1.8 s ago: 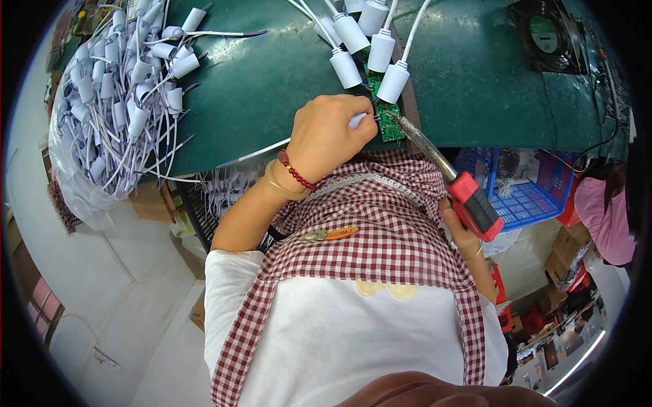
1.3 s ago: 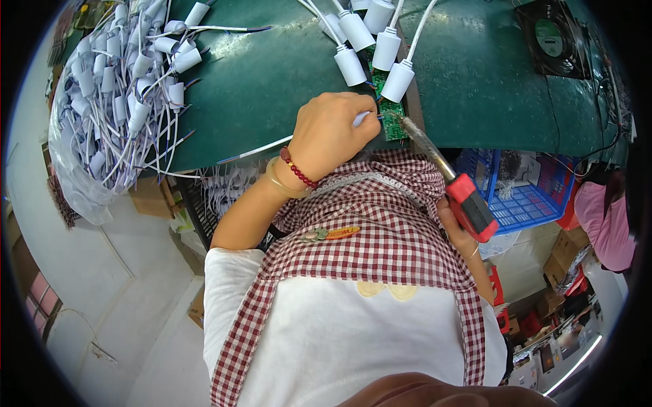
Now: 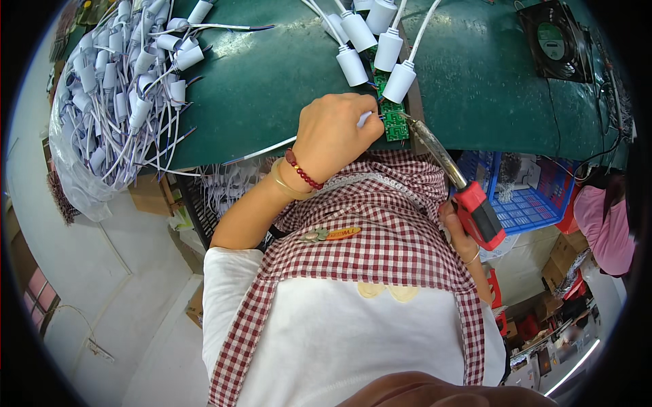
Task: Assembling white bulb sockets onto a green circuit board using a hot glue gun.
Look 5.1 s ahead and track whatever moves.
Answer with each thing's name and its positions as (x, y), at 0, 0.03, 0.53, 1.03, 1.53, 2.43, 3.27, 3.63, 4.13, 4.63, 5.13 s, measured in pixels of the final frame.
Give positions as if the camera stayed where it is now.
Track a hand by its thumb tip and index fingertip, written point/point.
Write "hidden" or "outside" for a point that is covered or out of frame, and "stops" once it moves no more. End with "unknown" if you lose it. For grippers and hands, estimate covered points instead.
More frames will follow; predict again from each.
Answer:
red soldering gun: (476, 211) (477, 211) (494, 204) (500, 200) (505, 196) (493, 174) (458, 129) (437, 126) (451, 141) (499, 185) (474, 205)
white bulb socket with wire: (363, 119) (363, 119) (367, 123) (372, 99) (357, 100) stops
white bulb socket with wire: hidden hidden hidden hidden hidden (267, 104) hidden hidden hidden (353, 130) (362, 128)
left hand: (374, 118)/(366, 119) (374, 118)/(366, 119) (350, 129)/(356, 114) (356, 108)/(377, 103) (210, 21)/(217, 3) (296, 118)/(285, 102) (398, 164)/(401, 160) (383, 158)/(387, 151) (384, 175)/(385, 174) (367, 132)/(363, 130) (373, 127)/(369, 124)
right hand: (441, 217)/(445, 209) (442, 217)/(446, 209) (459, 208)/(460, 199) (467, 205)/(473, 185) (474, 198)/(482, 179) (461, 180)/(471, 160) (411, 154)/(417, 142) (396, 163)/(406, 142) (405, 168)/(406, 163) (460, 196)/(475, 170) (442, 219)/(448, 213)

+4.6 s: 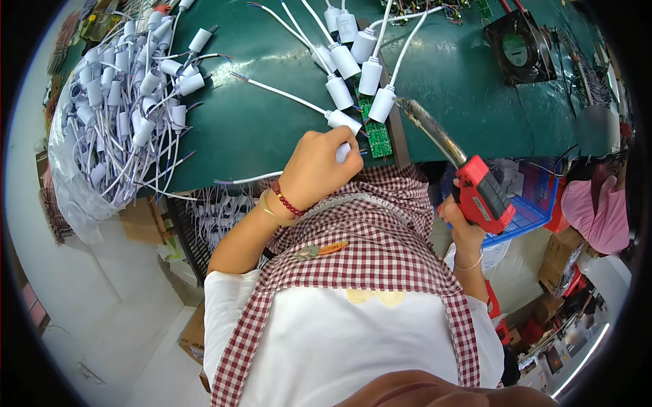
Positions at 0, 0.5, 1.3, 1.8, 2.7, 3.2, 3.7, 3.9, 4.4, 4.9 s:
red soldering gun: (480, 190) (459, 214) (450, 218) (450, 222) (464, 219) (460, 220) (468, 218) (478, 214) (505, 204) (532, 225)
left hand: (355, 154)/(351, 152) (360, 149)/(356, 147) (361, 150)/(358, 148) (360, 150)/(357, 148) (359, 149)/(354, 148) (357, 148)/(354, 148) (358, 149)/(353, 148) (357, 151)/(352, 150) (389, 190)/(381, 186) (385, 145)/(403, 165)
right hand: (444, 206)/(456, 180) (430, 230)/(435, 224) (425, 230)/(430, 221) (425, 232)/(430, 224) (436, 227)/(436, 215) (430, 234)/(432, 226) (437, 226)/(438, 221) (444, 222)/(447, 209) (479, 204)/(487, 185) (511, 216)/(521, 203)

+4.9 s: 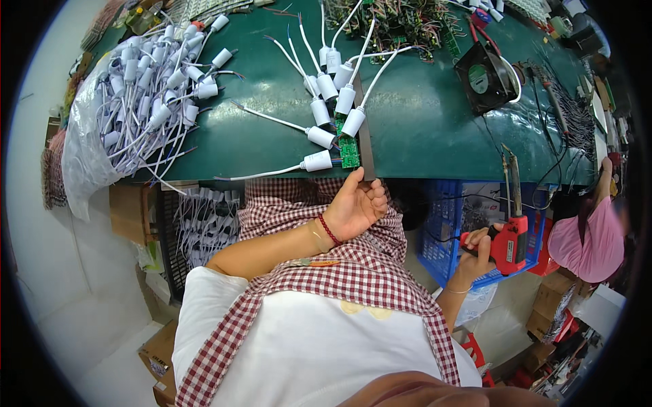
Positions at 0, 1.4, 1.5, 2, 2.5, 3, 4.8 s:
red soldering gun: (508, 242) (515, 231) (518, 227) (532, 210) hidden hidden hidden
green circuit board strip with white sockets: (343, 124) (295, 132) (231, 163) (152, 287) (183, 273) (200, 248) hidden
white bulb socket with wire: (317, 161) (268, 168) (234, 215) hidden hidden hidden hidden
left hand: (361, 166)/(376, 184) (295, 102)/(290, 94) (241, 122)/(260, 105) (151, 287)/(144, 275) (180, 269)/(180, 278) (202, 241)/(194, 252) (143, 232)/(149, 225)
right hand: (485, 236)/(496, 223) (494, 218)/(505, 207) (495, 215)/(506, 204) (509, 194)/(519, 179) (498, 144)/(509, 115) (382, 17)/outside unknown

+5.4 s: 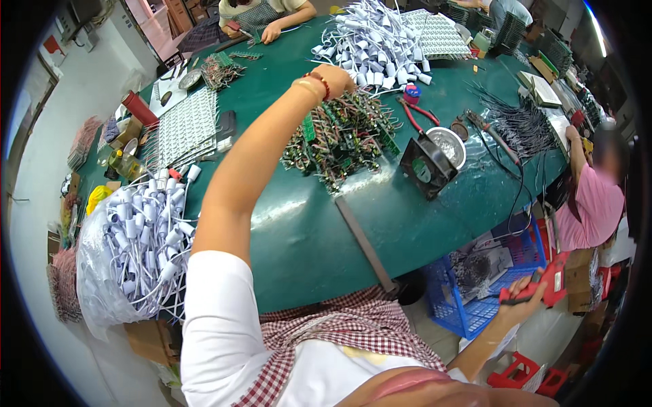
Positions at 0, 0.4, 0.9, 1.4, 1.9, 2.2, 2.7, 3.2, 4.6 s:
red soldering gun: (548, 282) (547, 263) (540, 276) (536, 259) (529, 256) (489, 239) (420, 240) (456, 237) (488, 245)
green circuit board strip: hidden (345, 104) (346, 105) (323, 131) (289, 164) (321, 224) (362, 273) (338, 266) (321, 270)
dark metal bar: (365, 244) (365, 244) (365, 244) (365, 244) (365, 244) (365, 244) (365, 244) (365, 244) (325, 254)
left hand: (339, 84)/(350, 84) (325, 102)/(340, 95) (326, 101)/(336, 97) (330, 118)/(316, 125) (295, 154)/(281, 151) (318, 211)/(322, 200) (362, 277)/(352, 262) (336, 261)/(325, 252) (313, 250)/(333, 249)
right hand: (547, 283)/(541, 268) (544, 268)/(537, 253) (538, 281)/(531, 263) (533, 263)/(523, 246) (524, 262)/(514, 242) (462, 253)/(464, 230) (379, 266)/(396, 239) (412, 253)/(432, 229) (458, 253)/(471, 237)

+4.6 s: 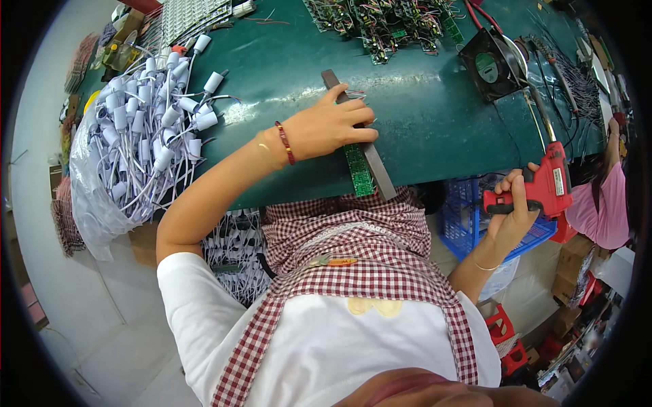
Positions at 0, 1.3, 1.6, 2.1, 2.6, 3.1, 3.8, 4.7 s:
red soldering gun: (549, 181) (542, 166) (544, 160) (531, 145) (440, 87) (402, 91) (434, 120) (424, 135)
green circuit board strip: (354, 158) (349, 134) (356, 136) stops
dark metal bar: (362, 137) (364, 127) (369, 124) stops
white bulb socket with wire: hidden hidden hidden (231, 62) (339, 110) (347, 132) (320, 90) (323, 93)
left hand: (346, 131)/(372, 133) (373, 171)/(389, 140) (211, 44)/(198, 39) (235, 68)/(226, 58) (358, 106)/(350, 103) (358, 132)/(355, 122) (326, 89)/(325, 92) (327, 93)/(326, 94)
right hand: (518, 177)/(532, 163) (511, 161)/(523, 150) (528, 161)/(526, 145) (514, 150)/(510, 133) (402, 116)/(408, 97) (371, 129)/(377, 121) (408, 148)/(413, 149) (399, 159)/(410, 155)

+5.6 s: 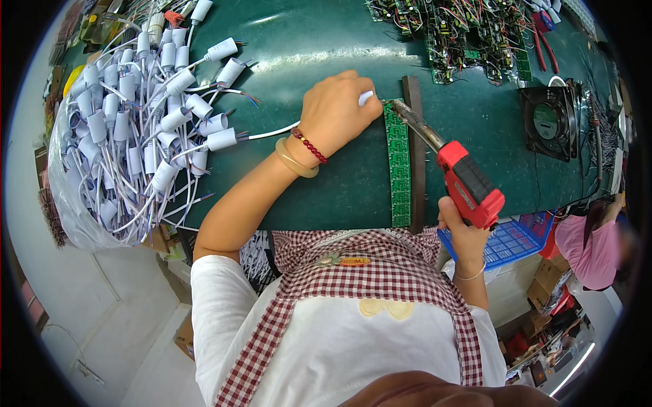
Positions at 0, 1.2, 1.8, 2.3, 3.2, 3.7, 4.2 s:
red soldering gun: (468, 181) (469, 183) (500, 188) (598, 254) (588, 234) (565, 234) (467, 164)
white bulb socket with wire: (365, 98) (367, 98) (367, 98) (345, 98) (354, 98) (360, 100) (360, 95)
left hand: (372, 99)/(365, 98) (372, 100)/(365, 97) (373, 100)/(365, 97) (358, 99)/(349, 98) (362, 102)/(352, 94) (366, 97)/(353, 93) (369, 97)/(359, 96)
right hand: (437, 201)/(448, 198) (442, 202)/(449, 184) (470, 199)/(474, 181) (590, 245)/(594, 225) (578, 221)/(581, 206) (547, 230)/(552, 206) (442, 187)/(448, 186)

